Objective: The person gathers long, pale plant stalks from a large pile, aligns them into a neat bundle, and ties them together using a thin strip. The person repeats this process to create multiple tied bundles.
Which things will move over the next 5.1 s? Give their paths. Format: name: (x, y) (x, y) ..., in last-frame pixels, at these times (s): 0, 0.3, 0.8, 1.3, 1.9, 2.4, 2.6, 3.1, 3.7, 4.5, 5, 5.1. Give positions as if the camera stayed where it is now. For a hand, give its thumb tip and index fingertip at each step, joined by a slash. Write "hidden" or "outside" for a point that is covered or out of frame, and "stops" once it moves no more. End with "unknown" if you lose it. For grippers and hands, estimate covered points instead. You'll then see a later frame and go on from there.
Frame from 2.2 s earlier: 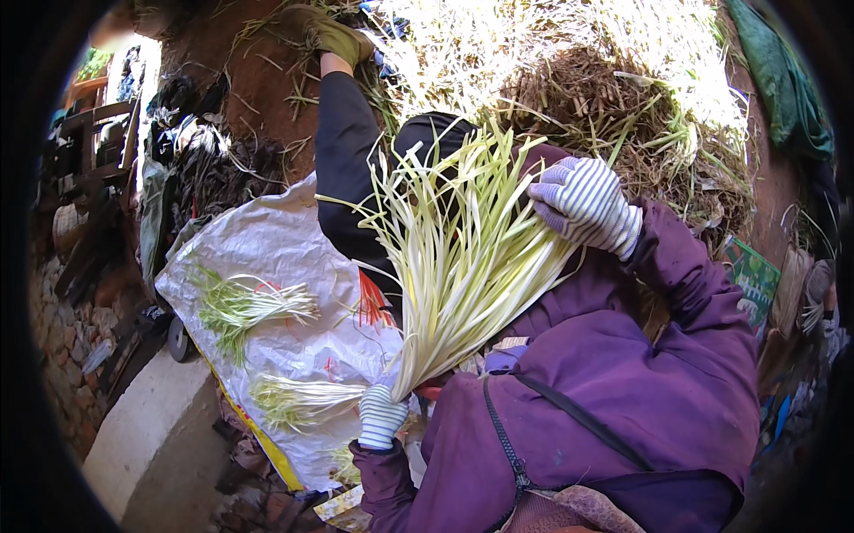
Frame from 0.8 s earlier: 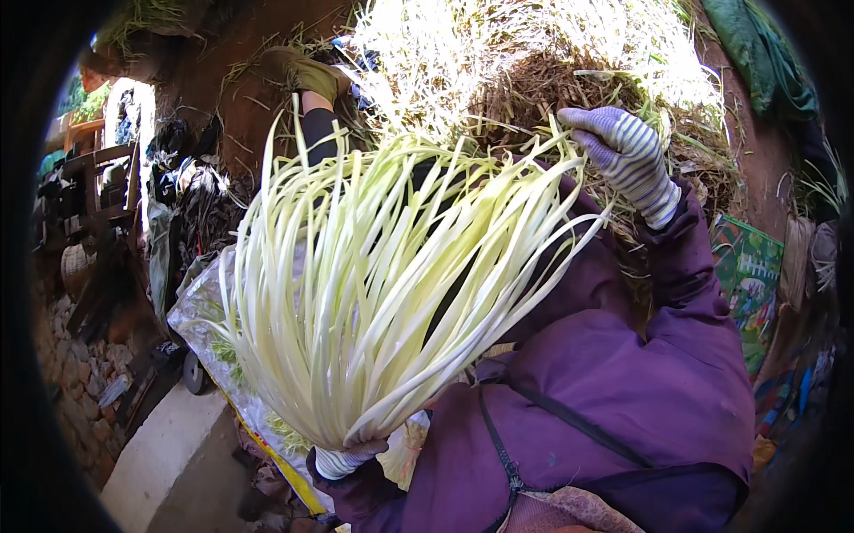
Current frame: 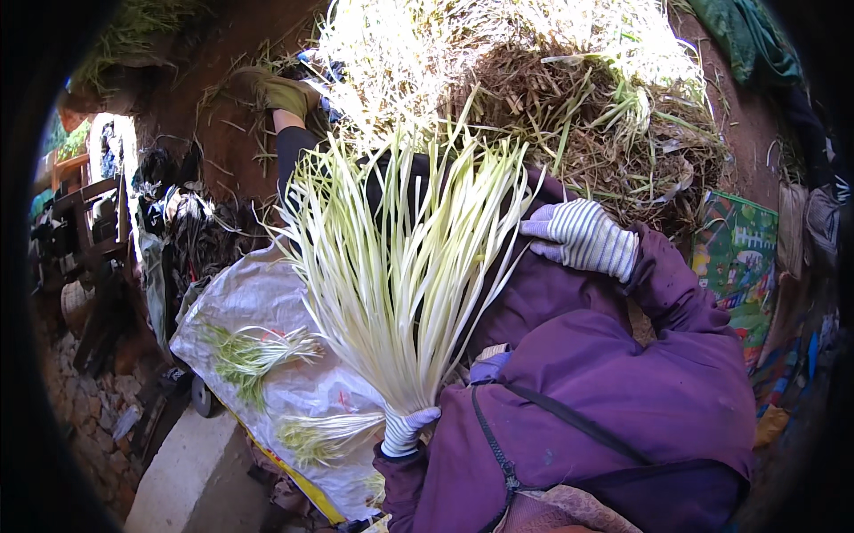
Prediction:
left hand: (437, 409)/(423, 376) (456, 405)/(436, 374) (455, 397)/(441, 370) (454, 397)/(442, 371) (455, 400)/(446, 378) (456, 398)/(448, 379) (457, 398)/(450, 379) (458, 397)/(450, 378) (455, 397)/(447, 381) (425, 396)/(419, 389) stops
right hand: (541, 243)/(532, 226) (560, 199)/(560, 189) (496, 241)/(484, 215) (524, 252)/(518, 236) (500, 260)/(481, 251) (497, 263)/(483, 256) (493, 265)/(480, 263) (497, 277)/(485, 269) (487, 285)/(491, 273) (547, 174)/(533, 160) (560, 143)/(547, 121) (530, 172)/(510, 147)

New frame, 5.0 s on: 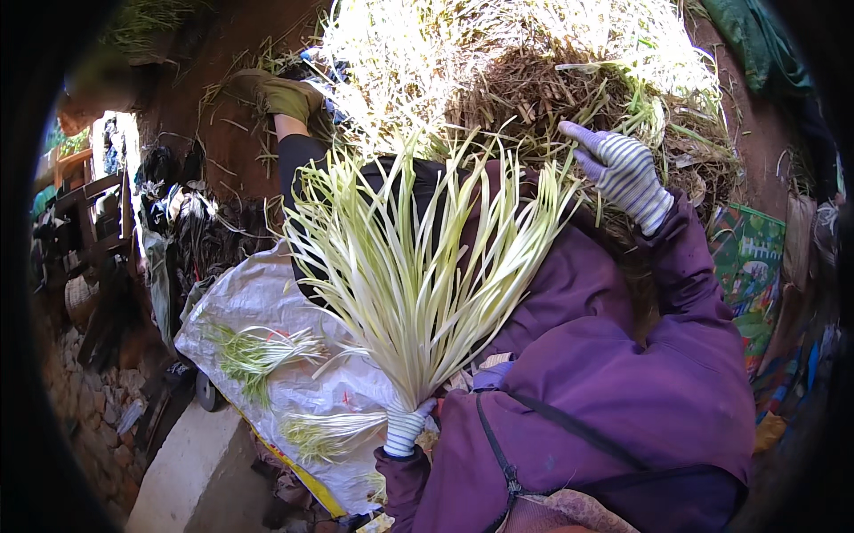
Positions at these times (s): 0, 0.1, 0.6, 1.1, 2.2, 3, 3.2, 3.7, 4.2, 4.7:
large bunch of long pale yellow-green stalks: (414, 277) (414, 276) (419, 278) (425, 273) (408, 287) (421, 278) (420, 279) (427, 273) (408, 289) (408, 294)
right hand: (574, 157)/(562, 133) (542, 185)/(523, 159) (590, 122)/(592, 110) (489, 174)/(473, 169) (441, 244)/(417, 244) (374, 192)/(371, 172) (373, 176)/(377, 166) (514, 81)/(498, 46) (409, 241)/(413, 231) (402, 251)/(397, 246)

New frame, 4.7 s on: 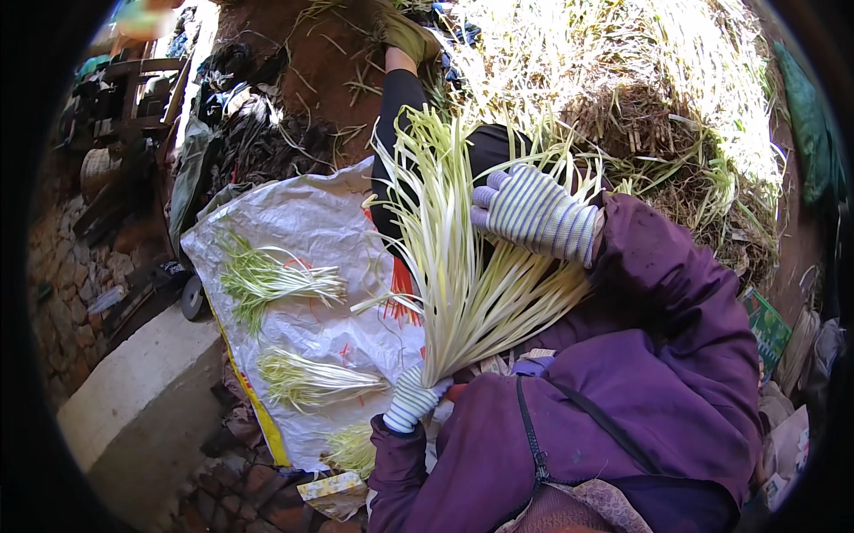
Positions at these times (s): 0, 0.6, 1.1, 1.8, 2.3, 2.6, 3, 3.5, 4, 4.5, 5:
left hand: (450, 380)/(447, 366) (448, 379)/(446, 367) (448, 379)/(446, 367) (448, 373)/(446, 361) (450, 375)/(447, 371) (450, 373)/(447, 370) (447, 371)/(442, 367) (444, 373)/(439, 361) (423, 382)/(418, 373) stops
right hand: (492, 218)/(488, 211) (501, 224)/(503, 218) (564, 138)/(560, 127) (586, 130)/(603, 139) (529, 174)/(521, 161) (514, 182)/(513, 173) (558, 123)/(567, 125) (576, 155)/(570, 131) (600, 189)/(599, 166) (564, 194)/(547, 177) (560, 189)/(559, 182)

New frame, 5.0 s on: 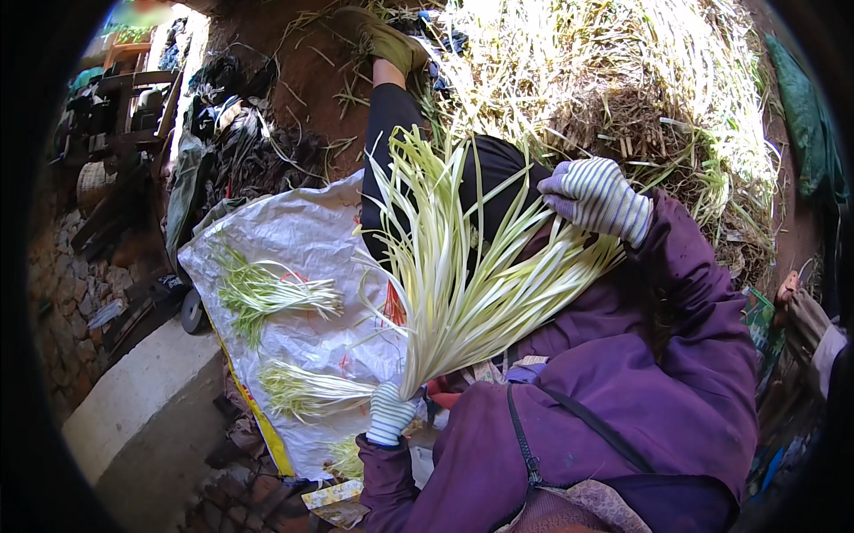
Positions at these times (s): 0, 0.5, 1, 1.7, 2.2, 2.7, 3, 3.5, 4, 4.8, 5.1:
large bunch of long pale yellow-green stalks: (460, 273) (469, 272) (466, 263) (496, 262) (464, 244) (462, 252) (465, 252) (460, 253) (460, 253) (467, 237) (470, 239)
left hand: (424, 388)/(417, 379) (423, 388)/(415, 381) (407, 404)/(397, 388) (330, 367)/(305, 336) (337, 353)/(327, 320) (343, 348)/(331, 322) (343, 350)/(331, 323) (350, 351)/(338, 325) (350, 348)/(340, 323) (363, 347)/(352, 320) (357, 347)/(346, 322)
right hand: (551, 200)/(549, 192) (638, 133)/(639, 105) (470, 387)/(425, 370) (644, 279)/(650, 188) (620, 282)/(610, 239) (628, 247)/(629, 225) (667, 202)/(657, 168) (534, 224)/(515, 210) (571, 229)/(562, 212) (647, 188)/(633, 185) (691, 173)/(694, 155)

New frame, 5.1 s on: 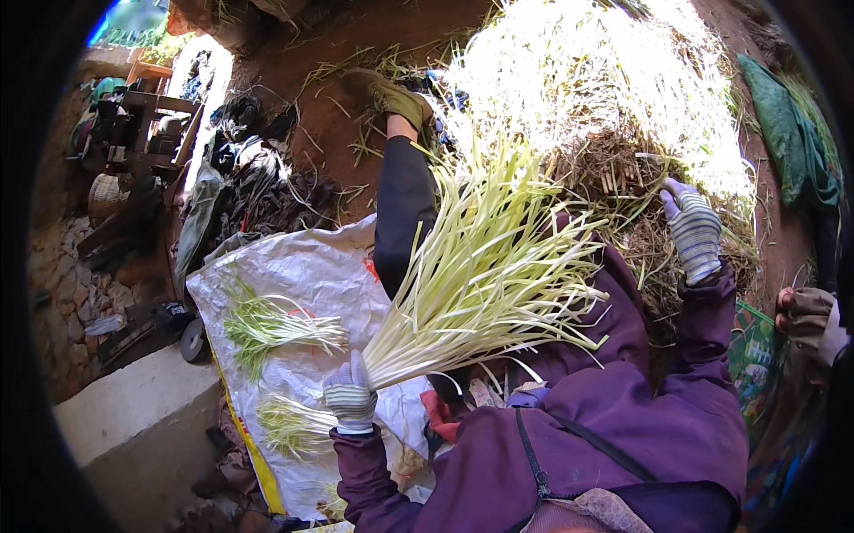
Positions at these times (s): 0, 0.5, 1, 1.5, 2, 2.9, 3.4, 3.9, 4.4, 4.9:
large bunch of long pale yellow-green stalks: (470, 277) (467, 285) (467, 280) (470, 286) (468, 284) (469, 284) (463, 290) (451, 289) (441, 299) (448, 295)
left hand: (362, 378)/(353, 352) (364, 382)/(352, 354) (365, 379)/(356, 351) (362, 381)/(351, 354) (362, 383)/(352, 354) (361, 377)/(353, 351) (361, 385)/(351, 353) (362, 389)/(352, 363) (357, 393)/(343, 371) (373, 402)/(357, 379)
right hand: (664, 195)/(666, 178) (504, 218)/(498, 208) (503, 239)/(514, 233) (640, 142)/(645, 125) (508, 242)/(508, 236) (506, 183)/(491, 175) (536, 227)/(538, 214) (642, 174)/(649, 176) (559, 247)/(551, 229) (640, 205)/(637, 186)

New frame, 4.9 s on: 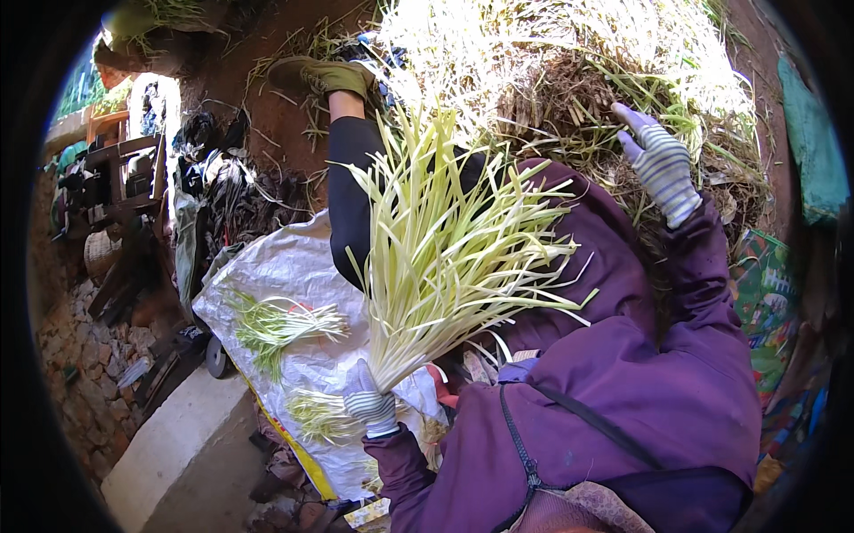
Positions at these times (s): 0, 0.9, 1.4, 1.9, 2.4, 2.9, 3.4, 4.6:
left hand: (381, 382)/(360, 363) (394, 379)/(376, 353) (400, 368)/(374, 358) unknown
right hand: (619, 137)/(612, 116) (646, 169)/(646, 157) (538, 294)/(515, 271) (610, 263)/(603, 247) (551, 264)/(551, 230) (527, 254)/(533, 241) (516, 245)/(505, 226) (514, 245)/(523, 236)

